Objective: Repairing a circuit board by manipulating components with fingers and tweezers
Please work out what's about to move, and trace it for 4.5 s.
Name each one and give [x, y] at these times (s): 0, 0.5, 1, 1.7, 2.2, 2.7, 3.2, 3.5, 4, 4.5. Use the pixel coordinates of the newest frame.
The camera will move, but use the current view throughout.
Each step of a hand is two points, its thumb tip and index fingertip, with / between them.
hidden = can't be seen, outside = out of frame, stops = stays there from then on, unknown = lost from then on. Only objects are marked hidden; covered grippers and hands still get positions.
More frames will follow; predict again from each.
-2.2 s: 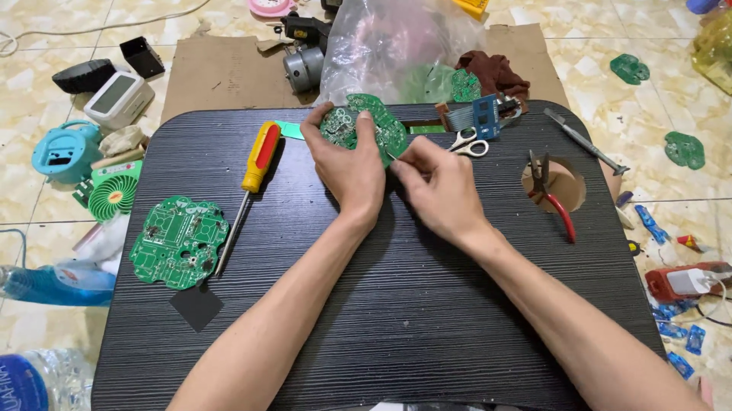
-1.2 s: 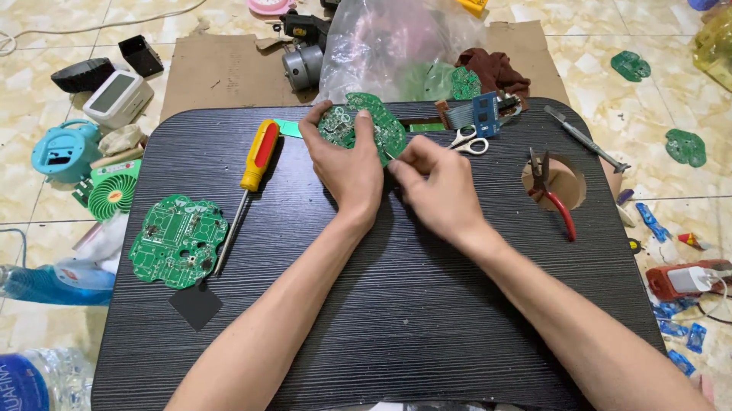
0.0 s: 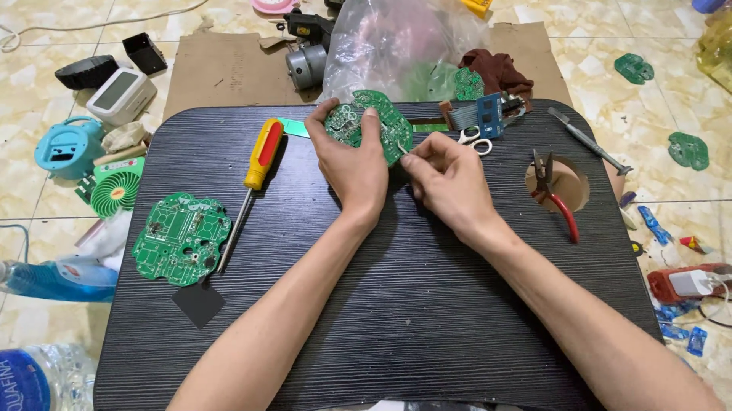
green circuit board: [369, 128] [370, 127] [368, 122] [376, 123] [391, 121] [392, 121] [404, 123] [405, 122] [397, 128] [393, 126]
small metal tweezers: [403, 150] [410, 143] [424, 124] [419, 140] [425, 140] [426, 137] [429, 138] [431, 140] [423, 140] [411, 136]
left hand: [371, 112]/[333, 102] [369, 115]/[334, 103] [376, 118]/[326, 95] [374, 118]/[341, 96] [389, 136]/[358, 84] [388, 128]/[363, 91] [409, 136]/[376, 99] [412, 129]/[400, 120] [410, 143]/[392, 115] [409, 132]/[402, 127]
right hand: [404, 160]/[402, 165] [409, 151]/[407, 152] [429, 132]/[423, 132] [423, 147]/[414, 151] [426, 149]/[423, 151] [432, 138]/[432, 141] [428, 144]/[439, 146] [426, 149]/[435, 149] [417, 154]/[428, 151] [413, 140]/[424, 147]

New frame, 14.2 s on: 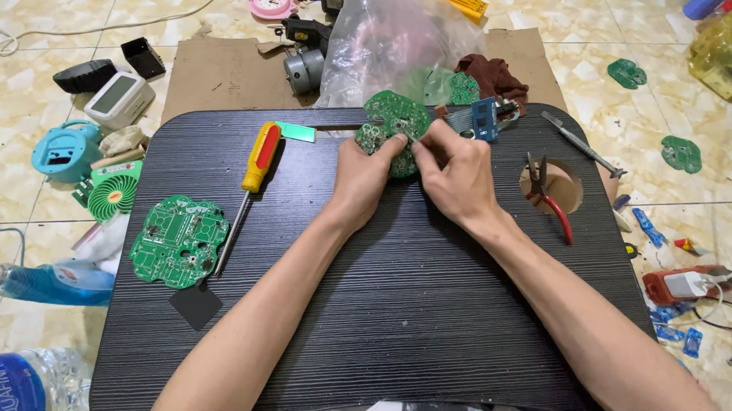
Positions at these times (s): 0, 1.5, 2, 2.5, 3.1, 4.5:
left hand: [412, 131]/[404, 135] [415, 127]/[406, 131] [416, 128]/[403, 135] [413, 130]/[402, 132] [413, 134]/[399, 132] [395, 120]/[387, 111]

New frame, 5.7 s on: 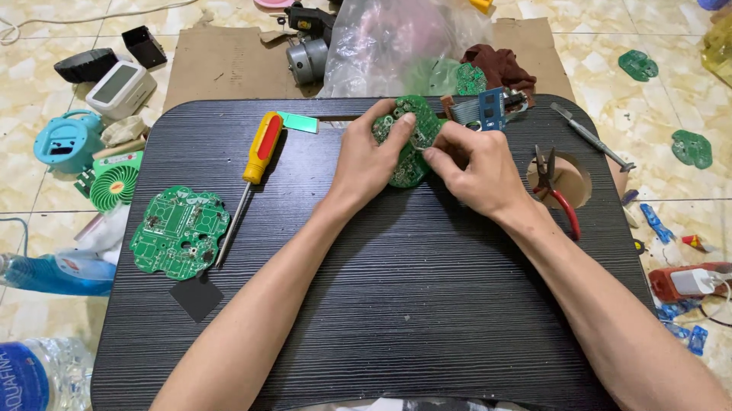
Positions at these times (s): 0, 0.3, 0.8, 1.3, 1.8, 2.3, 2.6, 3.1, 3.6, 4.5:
green circuit board: [406, 140] [405, 141] [404, 141] [403, 137] [401, 134] [401, 136] [401, 134] [399, 135] [401, 133] [395, 127]
left hand: [408, 118]/[402, 104] [407, 119]/[404, 105] [402, 116]/[394, 104] [404, 113]/[395, 102] [400, 110]/[390, 100] [400, 111]/[387, 99] [402, 109]/[386, 100] [400, 111]/[386, 101] [400, 109]/[389, 99] [396, 100]/[377, 97]
right hand: [428, 151]/[435, 159] [428, 153]/[435, 162] [423, 160]/[437, 169] [424, 149]/[434, 158] [421, 152]/[431, 161] [419, 156]/[432, 166] [420, 148]/[429, 158] [415, 157]/[430, 168] [418, 150]/[429, 162] [419, 143]/[429, 154]

